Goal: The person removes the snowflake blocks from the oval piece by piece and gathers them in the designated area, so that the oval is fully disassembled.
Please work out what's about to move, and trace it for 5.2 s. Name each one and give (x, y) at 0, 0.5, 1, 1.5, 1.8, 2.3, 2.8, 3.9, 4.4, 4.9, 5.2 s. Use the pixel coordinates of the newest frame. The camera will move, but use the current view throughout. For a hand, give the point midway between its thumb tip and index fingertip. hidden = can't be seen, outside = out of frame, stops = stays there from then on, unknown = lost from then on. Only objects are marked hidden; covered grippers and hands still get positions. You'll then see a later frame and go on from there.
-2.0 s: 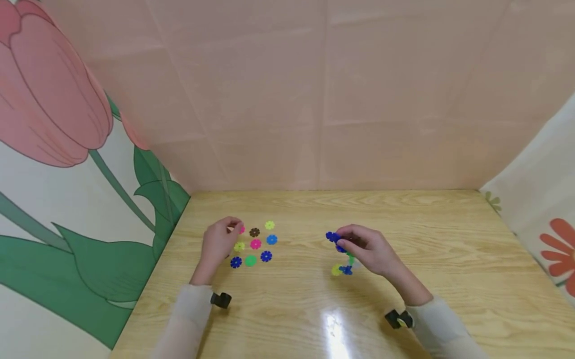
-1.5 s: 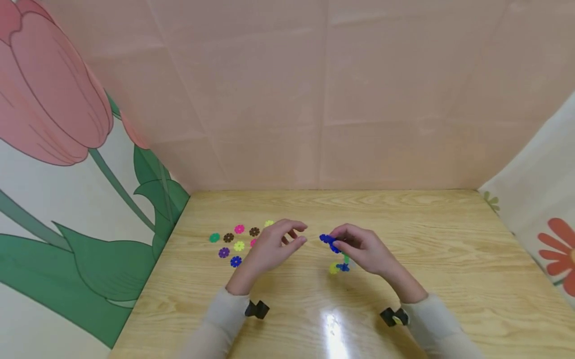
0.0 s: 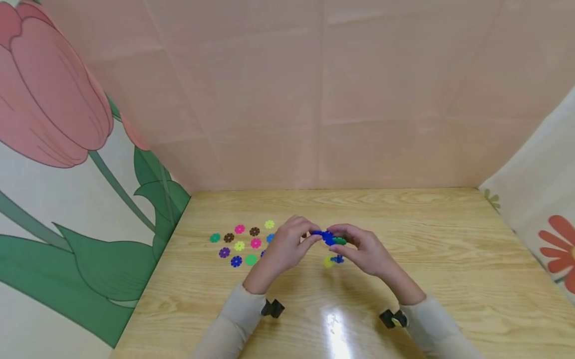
dark blue snowflake block: (317, 233) (316, 231) (295, 237) (257, 241) (235, 242) (217, 245) (211, 249) hidden (211, 251) stops
left hand: (332, 237) (330, 235) (305, 237) (265, 238) (244, 239) (223, 243) (218, 247) (251, 234) (307, 229) (334, 239) (334, 240)

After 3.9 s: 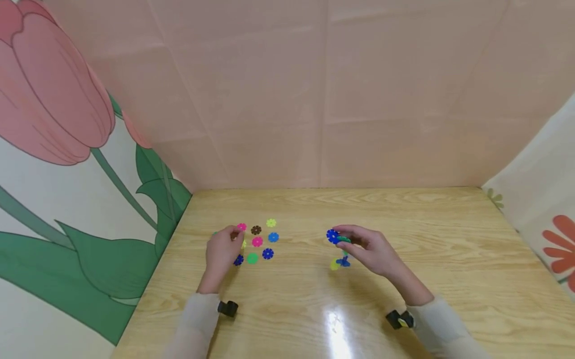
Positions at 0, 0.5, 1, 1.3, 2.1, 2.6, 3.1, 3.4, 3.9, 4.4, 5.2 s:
dark blue snowflake block: (332, 235) (329, 237) (328, 240) (327, 239) (328, 236) (327, 238) (300, 215) (294, 214) (276, 213) (260, 211) (260, 214)
teal green snowflake block: (344, 239) (340, 240) (337, 242) (337, 242) (338, 238) (337, 242) (343, 237) (345, 232) (340, 234) (336, 230) (337, 225)
light green snowflake block: (346, 252) hidden hidden hidden hidden hidden hidden hidden (346, 243) (344, 240) (338, 237)
left hand: (253, 233) (308, 228) (336, 238) (336, 239) (337, 237) (334, 239) (310, 217) (302, 214) (284, 212) (266, 211) (267, 215)

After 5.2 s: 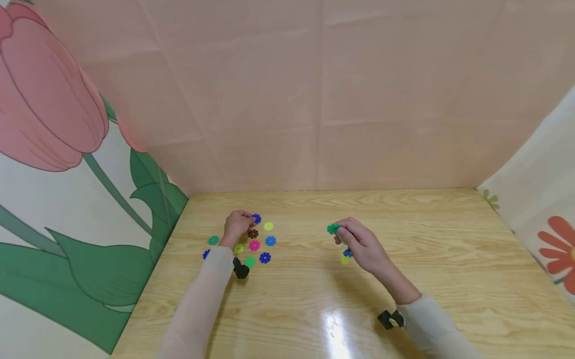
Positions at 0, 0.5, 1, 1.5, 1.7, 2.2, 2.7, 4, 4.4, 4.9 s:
chain of linked snowflake blocks: (344, 247) (337, 250) (331, 251) (336, 246) (338, 245) (338, 246) (339, 247) (356, 249) stops
teal green snowflake block: (333, 228) (324, 232) (319, 236) (318, 237) (318, 237) (317, 239) (320, 240) (309, 239) (286, 236) (251, 225)
light green snowflake block: (335, 240) (331, 239) (327, 242) (329, 242) (330, 241) (328, 243) (330, 246) (345, 245) stops
white snowflake block: hidden hidden (336, 247) (340, 244) (341, 243) (340, 245) (341, 246) (357, 246) stops
left hand: (264, 218) (264, 219) (270, 213) (305, 217) (319, 225) (333, 241) (334, 243) (320, 239) (294, 232) (257, 222)
right hand: (346, 232) (336, 240) (334, 246) (336, 242) (337, 242) (336, 245) (337, 248) (353, 247) stops

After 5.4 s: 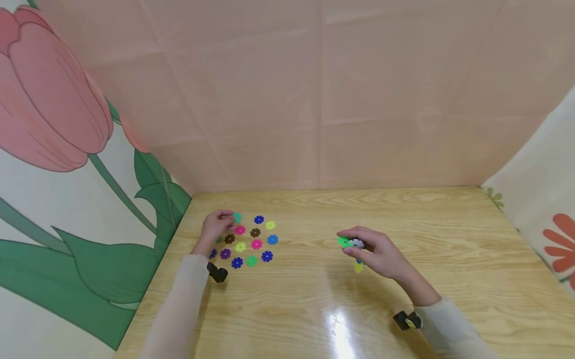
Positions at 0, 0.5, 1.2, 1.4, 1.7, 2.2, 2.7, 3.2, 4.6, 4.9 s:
chain of linked snowflake blocks: (357, 246) (356, 248) (353, 248) (350, 251) (347, 252) (344, 253) (340, 248) (336, 245) (344, 239) (343, 243)
light green snowflake block: (345, 242) (343, 243) (340, 243) (338, 243) (334, 244) (330, 244) (327, 242) (324, 239) (314, 232) (310, 231)
white snowflake block: (358, 243) (356, 244) (353, 244) (350, 245) (346, 245) (343, 246) (339, 245) (334, 243) (342, 235) (341, 237)
left hand: (244, 216) (240, 218) (240, 215) (250, 210) (273, 209) (313, 228) (333, 239) (332, 237) (328, 232) (322, 231)
right hand: (353, 244) (352, 245) (349, 245) (347, 246) (344, 246) (340, 247) (336, 245) (339, 242) (351, 239) (350, 240)

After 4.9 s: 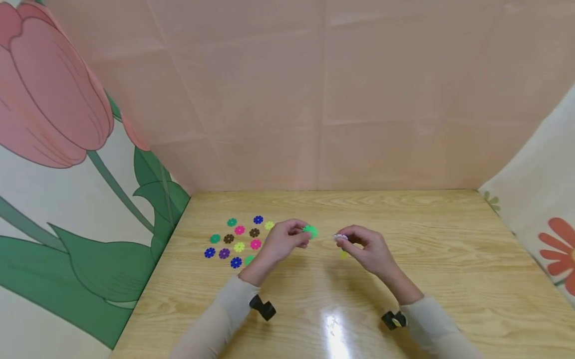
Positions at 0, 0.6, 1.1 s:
light green snowflake block: (310, 231) (285, 227) (260, 219)
left hand: (322, 232) (294, 225) (269, 218)

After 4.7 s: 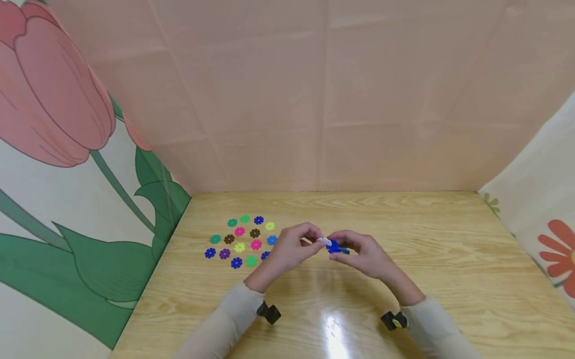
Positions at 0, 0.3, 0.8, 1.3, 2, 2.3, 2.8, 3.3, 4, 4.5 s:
white snowflake block: (323, 241) (324, 242) (324, 241) (325, 245) (323, 247) (316, 239) (262, 222) (231, 219) (221, 224) (220, 226)
left hand: (336, 242) (340, 246) (338, 245) (338, 248) (341, 251) (331, 241) (274, 220) (240, 216) (230, 222) (226, 221)

